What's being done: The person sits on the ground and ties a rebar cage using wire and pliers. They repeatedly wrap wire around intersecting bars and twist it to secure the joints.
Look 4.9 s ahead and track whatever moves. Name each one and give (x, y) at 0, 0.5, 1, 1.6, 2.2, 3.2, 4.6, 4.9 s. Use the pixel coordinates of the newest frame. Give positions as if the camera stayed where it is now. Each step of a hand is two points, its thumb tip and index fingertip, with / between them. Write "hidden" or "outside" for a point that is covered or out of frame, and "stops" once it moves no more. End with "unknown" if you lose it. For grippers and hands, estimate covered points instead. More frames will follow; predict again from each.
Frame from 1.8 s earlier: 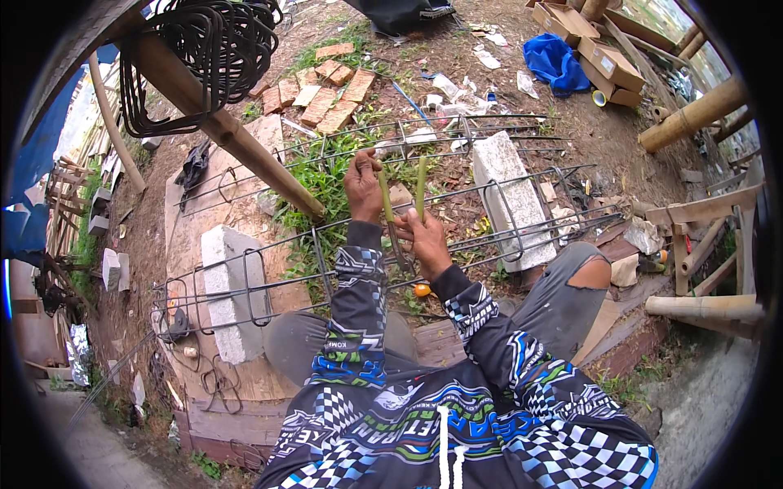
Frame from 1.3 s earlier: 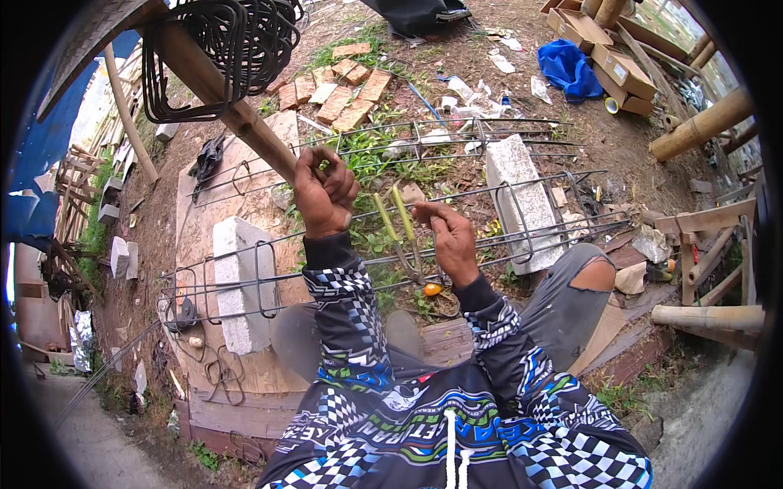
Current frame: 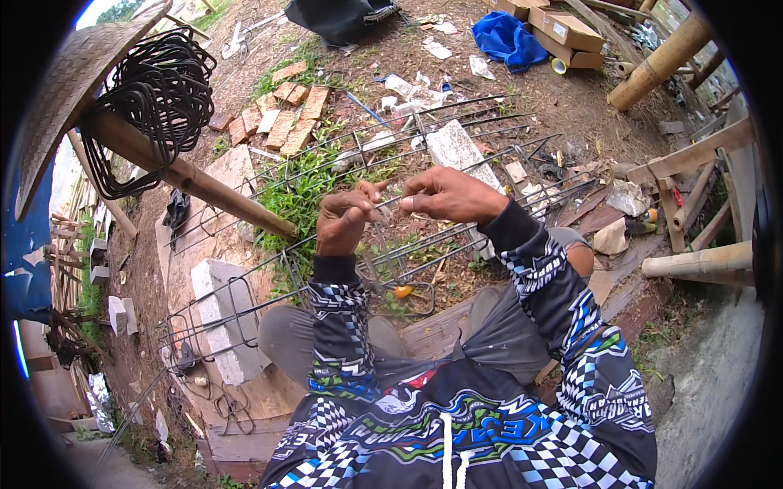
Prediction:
short piece of tie wire: (388, 202) (432, 185) (443, 176) (455, 173) (459, 169) (453, 168) (439, 157) (450, 175)
left hand: (364, 210)/(372, 207) (435, 203)/(410, 181) (440, 180)/(435, 174) (445, 172)/(443, 173) stops
right hand: (404, 205)/(406, 208) (456, 188)/(460, 185) (457, 183)/(465, 180) (461, 175)/(464, 174) (458, 154)/(459, 150) (465, 175)/(460, 168) (444, 143)/(442, 139) (480, 170)/(482, 168)

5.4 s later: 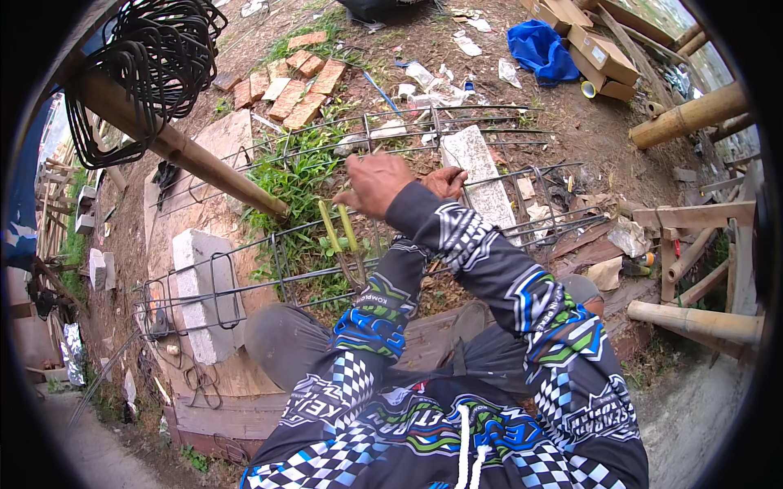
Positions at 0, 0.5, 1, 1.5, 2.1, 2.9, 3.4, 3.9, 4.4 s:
pliers with yellow-green handles: (345, 244) (301, 211) (496, 111) (476, 128) (482, 130) (515, 161) (470, 126) (479, 109) (487, 133)
short piece of tie wire: (462, 186) (434, 165) (442, 174) (444, 176) (444, 177) hidden hidden hidden hidden
left hand: (455, 170)/(451, 169) (443, 160)/(436, 160) (443, 163)/(431, 156) (442, 164)/(423, 154) (436, 153)/(414, 131) (515, 147)/(513, 137) (502, 92)/(485, 106) (505, 75)/(478, 83) (521, 125)/(501, 134)
right hand: (329, 205)/(352, 181) (304, 215)/(307, 203) (480, 110)/(490, 85) (464, 121)/(470, 107) (449, 112)/(449, 119) (459, 150)/(458, 139) (419, 141)/(444, 115) (436, 114)/(440, 118) (448, 133)/(446, 115)

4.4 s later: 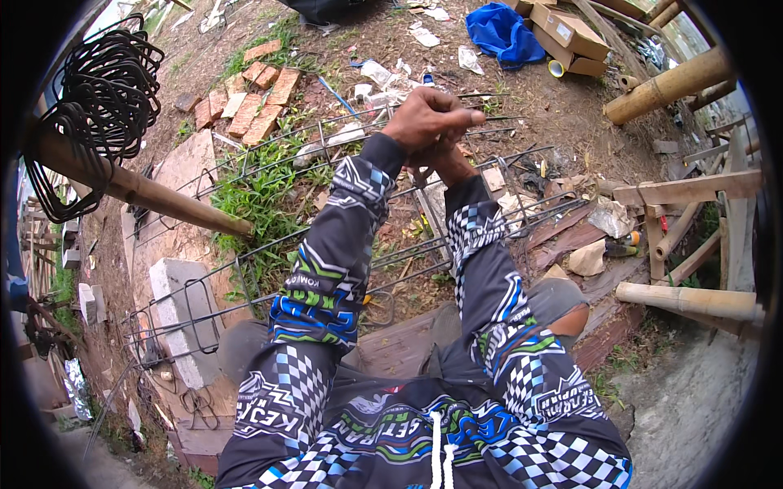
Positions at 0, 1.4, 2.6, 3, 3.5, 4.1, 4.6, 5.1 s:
pliers with yellow-green handles: (436, 142) (429, 140) (522, 125) (572, 280) hidden hidden hidden hidden
long rebar cage with stirrups: (343, 248) (343, 248) (343, 248) (343, 248) (297, 277) (285, 292) (288, 305) (303, 299)
left hand: (479, 127)/(459, 139) (460, 106)/(448, 120) (361, 171)/(360, 155) (284, 215)/(284, 201) (224, 333)/(214, 331) (223, 346)/(215, 344) (218, 356)/(207, 355) (242, 363)/(232, 361)
right hand: (411, 140)/(410, 123) (398, 150)/(404, 140) (501, 127)/(502, 152) (568, 277)/(564, 301) (506, 248)/(518, 233) (525, 206)/(531, 214) (544, 197)/(546, 206) (538, 211)/(536, 210)

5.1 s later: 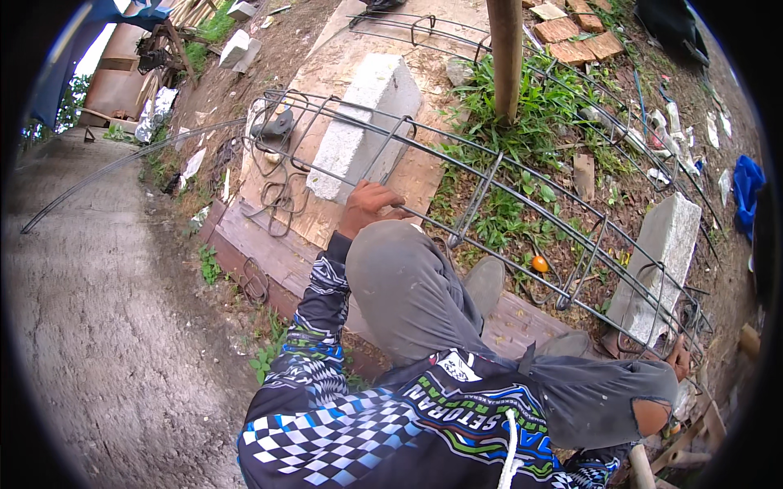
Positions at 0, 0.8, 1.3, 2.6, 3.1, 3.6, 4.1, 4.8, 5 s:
long rebar cage with stirrups: (514, 220) (548, 239) (564, 169) (518, 164) (567, 195) (594, 201) (630, 221) (633, 220) (627, 209)
left hand: (405, 216)/(398, 205) (372, 175)/(374, 161) (448, 61)/(437, 54) (474, 174)/(452, 177) (456, 173)/(450, 168) (539, 179)/(533, 169) (546, 208)/(526, 208) (530, 173)/(524, 162) (543, 187)/(546, 170)
right hand: (678, 344)/(677, 341) (704, 334)/(694, 355) (721, 241)/(715, 246) (680, 278)/(673, 269) (680, 292)/(666, 279) (682, 356)/(679, 353) (692, 333)/(685, 329) stops

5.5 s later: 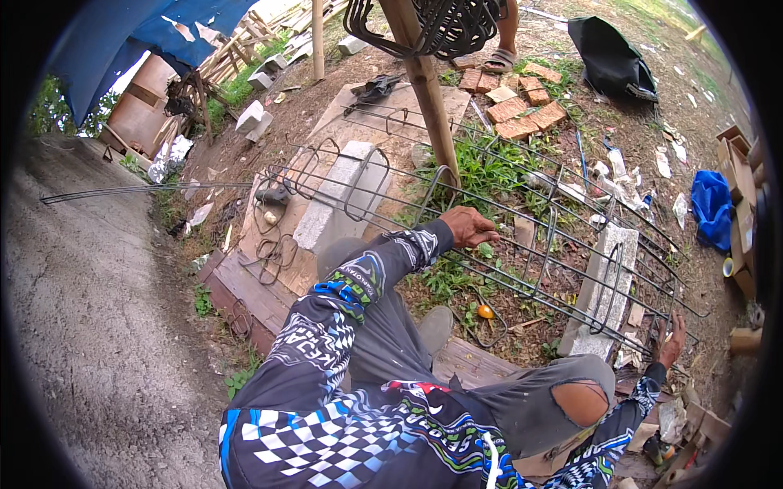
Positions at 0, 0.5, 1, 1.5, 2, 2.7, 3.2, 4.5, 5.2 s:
long rebar cage with stirrups: (483, 238) (486, 238) (525, 250) (557, 249) (558, 251) (558, 248) (570, 257) (565, 252) (579, 256)
short piece of tie wire: hidden hidden hidden hidden hidden (557, 456) (582, 443) (615, 467) (646, 352)
left hand: (494, 238)/(486, 235) (487, 219)/(478, 209) (493, 265)/(485, 261) (493, 265)/(488, 259) (509, 260)/(506, 255) (514, 266)/(508, 262) (573, 275)/(568, 271) (579, 302)/(580, 295) (581, 299)/(580, 293)
right hand: (665, 322)/(673, 314) (665, 319)/(671, 313) (675, 337)/(676, 337) (612, 380)/(610, 382) (561, 448)/(564, 452) (553, 465)/(556, 462) (572, 459)/(574, 452) (614, 484)/(613, 483) (649, 347)/(647, 351)

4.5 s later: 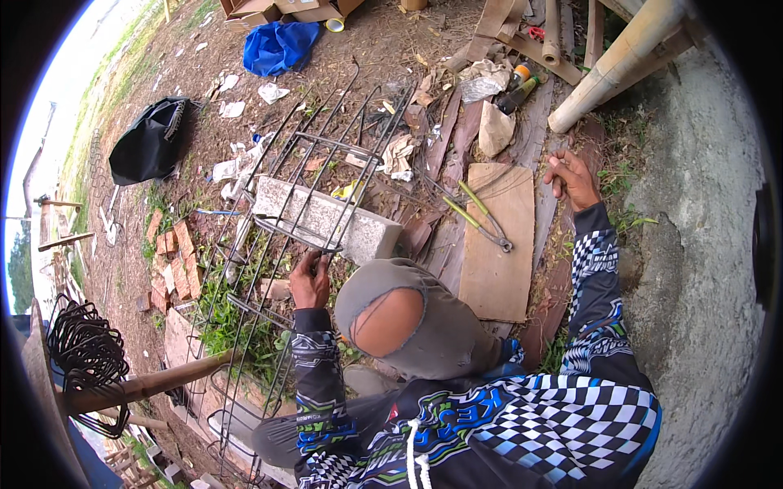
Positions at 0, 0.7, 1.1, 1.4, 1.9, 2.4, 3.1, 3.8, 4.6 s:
long rebar cage with stirrups: (275, 275) (272, 269) (268, 268) (267, 279) (265, 278) (262, 281) (267, 293) (269, 291) (274, 274)
short piece of tie wire: (529, 167) (386, 157) (387, 157) (385, 156) (389, 156) (396, 175) (356, 247) (334, 242) (380, 151)
left hand: (325, 256)/(321, 252) (319, 257)/(317, 253) (319, 254)/(318, 249) (323, 249)/(326, 250) (330, 244)/(330, 258) (331, 241)/(328, 251) (331, 250)/(333, 249) (324, 244)/(320, 239) (378, 154)/(379, 163)
right hand: (551, 163)/(550, 164) (378, 157)/(388, 154) (380, 158)/(389, 155) (379, 158)/(389, 153) (381, 157)/(391, 153) (398, 178)/(398, 167) (382, 248)/(384, 251) (386, 129)/(388, 134) (383, 140)/(385, 148)

